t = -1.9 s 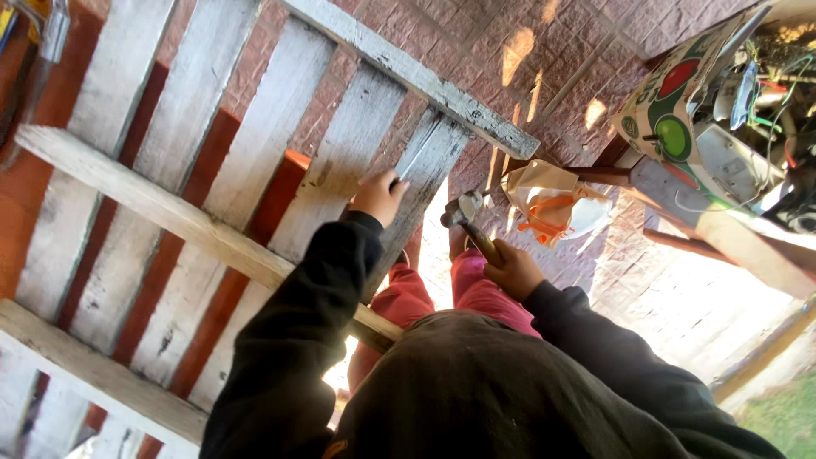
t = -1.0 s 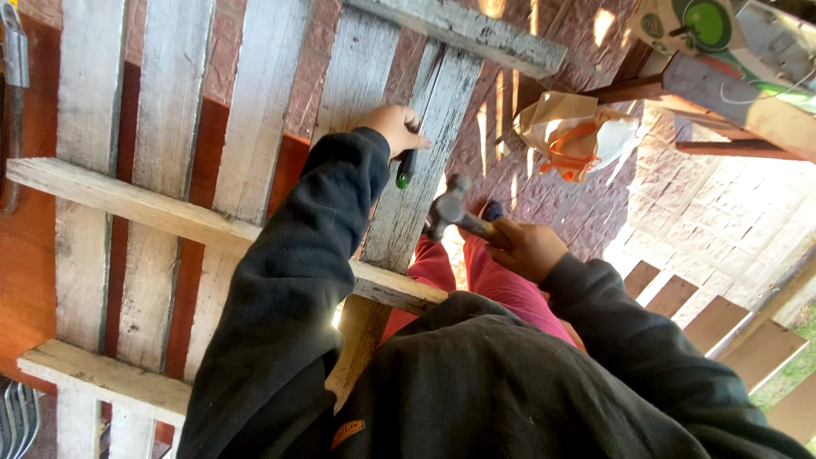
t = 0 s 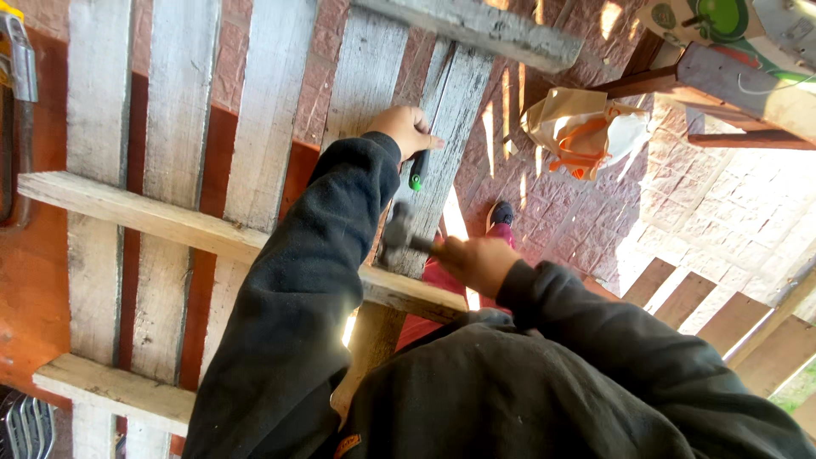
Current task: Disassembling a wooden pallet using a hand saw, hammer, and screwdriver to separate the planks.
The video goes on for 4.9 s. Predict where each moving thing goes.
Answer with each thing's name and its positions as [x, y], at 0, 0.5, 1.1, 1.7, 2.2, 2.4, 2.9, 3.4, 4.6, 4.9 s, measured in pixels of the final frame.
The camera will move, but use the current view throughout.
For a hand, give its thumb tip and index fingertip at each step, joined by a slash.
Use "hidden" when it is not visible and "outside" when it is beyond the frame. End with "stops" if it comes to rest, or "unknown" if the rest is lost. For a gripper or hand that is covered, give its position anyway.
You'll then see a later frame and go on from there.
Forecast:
ball-peen hammer with yellow handle: [421, 244] [423, 243] [414, 258] [424, 244] [410, 256] [421, 226] [422, 271] [421, 275] [433, 225] [434, 215]
left hand: [441, 146]/[426, 139] [440, 141]/[425, 135] [440, 140]/[426, 136] [437, 142]/[419, 130] [437, 140]/[419, 132] [435, 141]/[419, 132] [352, 231]/[343, 229] [350, 246]/[345, 252] [345, 243]/[346, 236] [344, 243]/[345, 235]
right hand: [439, 267]/[448, 255] [447, 260]/[454, 250] [436, 277]/[447, 260] [445, 267]/[456, 254] [434, 278]/[440, 257] [436, 252]/[445, 235] [441, 295]/[450, 275] [442, 294]/[453, 278] [450, 248]/[465, 234] [458, 237]/[462, 214]

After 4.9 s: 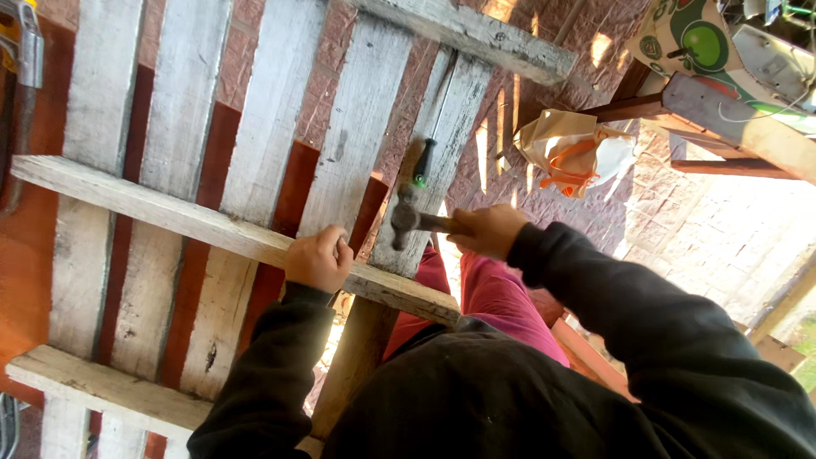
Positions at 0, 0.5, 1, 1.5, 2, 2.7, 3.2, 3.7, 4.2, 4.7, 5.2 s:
ball-peen hammer with yellow handle: [430, 223] [423, 256] [430, 228] [423, 246] [423, 237] [419, 243] [428, 224] [426, 244] [382, 241] [271, 167] [276, 173]
left hand: [341, 245]/[342, 238] [341, 246]/[342, 244] [342, 242]/[342, 239] [342, 245]/[340, 241] [343, 239]/[342, 236] [342, 241]/[337, 247] [341, 242]/[337, 247] [344, 240]/[338, 247] [353, 265]/[342, 272] [349, 271]/[344, 278] [309, 227]/[309, 227]
right hand: [452, 245]/[457, 224] [450, 275]/[458, 255] [444, 250]/[456, 237] [440, 269]/[456, 254] [444, 262]/[459, 248] [437, 268]/[449, 252] [445, 246]/[458, 232] [445, 265]/[458, 257] [401, 261]/[419, 246] [300, 198]/[300, 170] [411, 203]/[407, 196]

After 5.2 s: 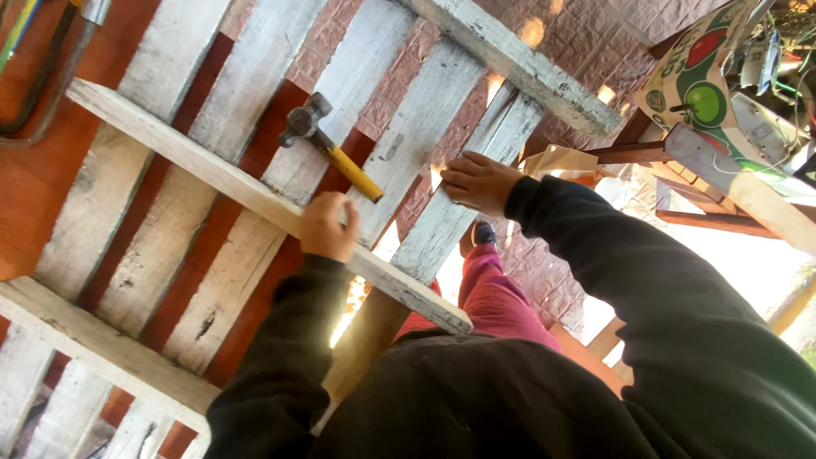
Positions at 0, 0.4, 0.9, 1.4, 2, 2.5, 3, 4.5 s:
screwdriver with black and green handle: [491, 138] [480, 153] [477, 174] [500, 157] [536, 133] [489, 160] [467, 175] [518, 144]
left hand: [351, 204]/[351, 204] [316, 193]/[302, 179] [304, 190]/[302, 189] [312, 182]/[309, 177] [312, 178]/[315, 177] [317, 177]/[316, 177] [316, 191]/[318, 180] [302, 200]/[303, 194]
right hand: [450, 197]/[448, 189] [448, 211]/[442, 199] [459, 208]/[466, 198] [482, 196]/[493, 189] [526, 171]/[534, 157] [468, 199]/[481, 183] [444, 206]/[452, 193] [502, 192]/[515, 179]

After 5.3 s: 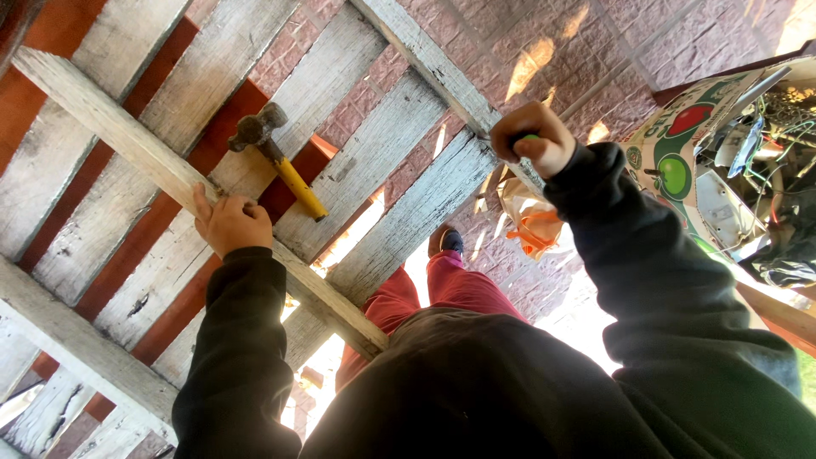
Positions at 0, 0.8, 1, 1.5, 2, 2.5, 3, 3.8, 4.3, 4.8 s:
ball-peen hammer with yellow handle: [278, 161] [278, 161] [278, 161] [278, 161] [326, 224] [358, 312] [361, 319] [366, 318] [374, 305] [355, 309]
screwdriver with black and green handle: [519, 143] [430, 194] [431, 185] [408, 207] stops
left hand: [246, 209]/[252, 200] [248, 214]/[257, 200] [251, 212]/[255, 203] [254, 203]/[250, 197] [240, 207]/[218, 187] [250, 199]/[234, 188] [258, 204]/[244, 194] [259, 206]/[251, 200] stops
right hand: [514, 154]/[515, 165] [388, 231]/[390, 228] [380, 227]/[385, 222] [296, 209]/[310, 173] [338, 263]/[342, 248] [370, 338]/[380, 323] [381, 346]/[392, 326] [387, 345]/[395, 323] [404, 326]/[402, 311] [371, 336]/[381, 314]

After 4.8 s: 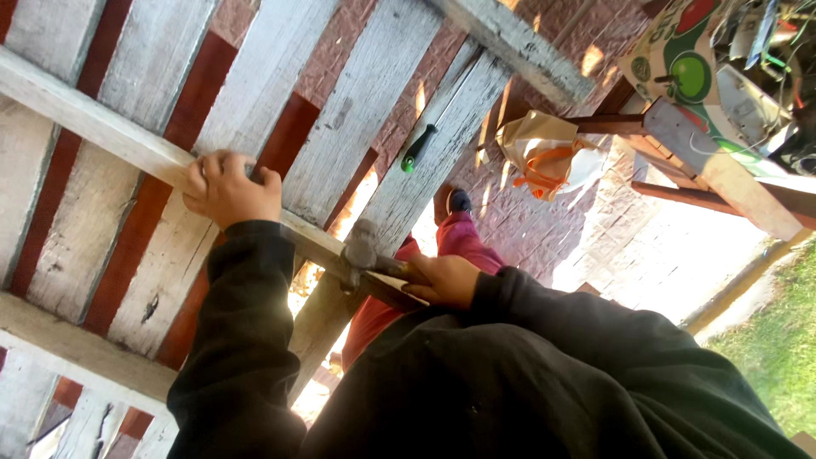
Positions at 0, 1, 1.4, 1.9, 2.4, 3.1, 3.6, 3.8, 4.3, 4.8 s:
ball-peen hammer with yellow handle: [386, 265] [360, 269] [383, 236] [390, 273] [374, 269] [396, 224] [296, 95] stops
screwdriver with black and green handle: [431, 129] [431, 129] [431, 129] [431, 129] [431, 129] [431, 129] [431, 129] [431, 129] [448, 120] [499, 84]
left hand: [259, 177]/[251, 167] [254, 180]/[253, 166] [255, 177]/[254, 164] [256, 175]/[256, 163] [255, 174]/[255, 164] [258, 168]/[253, 159] [253, 168]/[233, 148] [254, 167]/[241, 154] [261, 165]/[258, 158] [263, 172]/[262, 162]
right hand: [408, 292]/[413, 268] [389, 297]/[396, 275] [397, 269]/[411, 248] [414, 299]/[419, 280] [399, 295]/[403, 271] [411, 260]/[419, 238] [341, 153]/[339, 114] [434, 159]/[477, 127] [454, 108]/[444, 116] [510, 55]/[514, 61]

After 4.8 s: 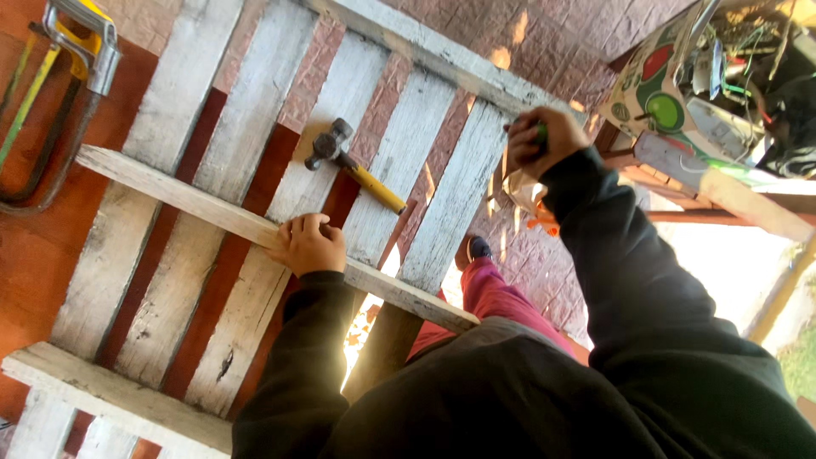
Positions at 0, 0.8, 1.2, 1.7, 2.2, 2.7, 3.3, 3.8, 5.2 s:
screwdriver with black and green handle: [530, 131] [456, 216] [553, 174] [585, 139] [617, 121] [608, 113] [566, 125] [572, 120] [579, 100]
left hand: [327, 232]/[326, 223] [331, 226]/[329, 222] [369, 224]/[360, 206] [502, 50]/[490, 39] [491, 70]/[475, 76] [483, 122]/[475, 93] [476, 112]/[458, 133] stops
right hand: [523, 117]/[527, 121] [447, 217]/[452, 218] [513, 193]/[514, 199] [515, 183]/[515, 191] [539, 167]/[540, 173] [541, 160]/[542, 169] [518, 170]/[519, 174] [521, 170]/[525, 173] [530, 156]/[529, 159]

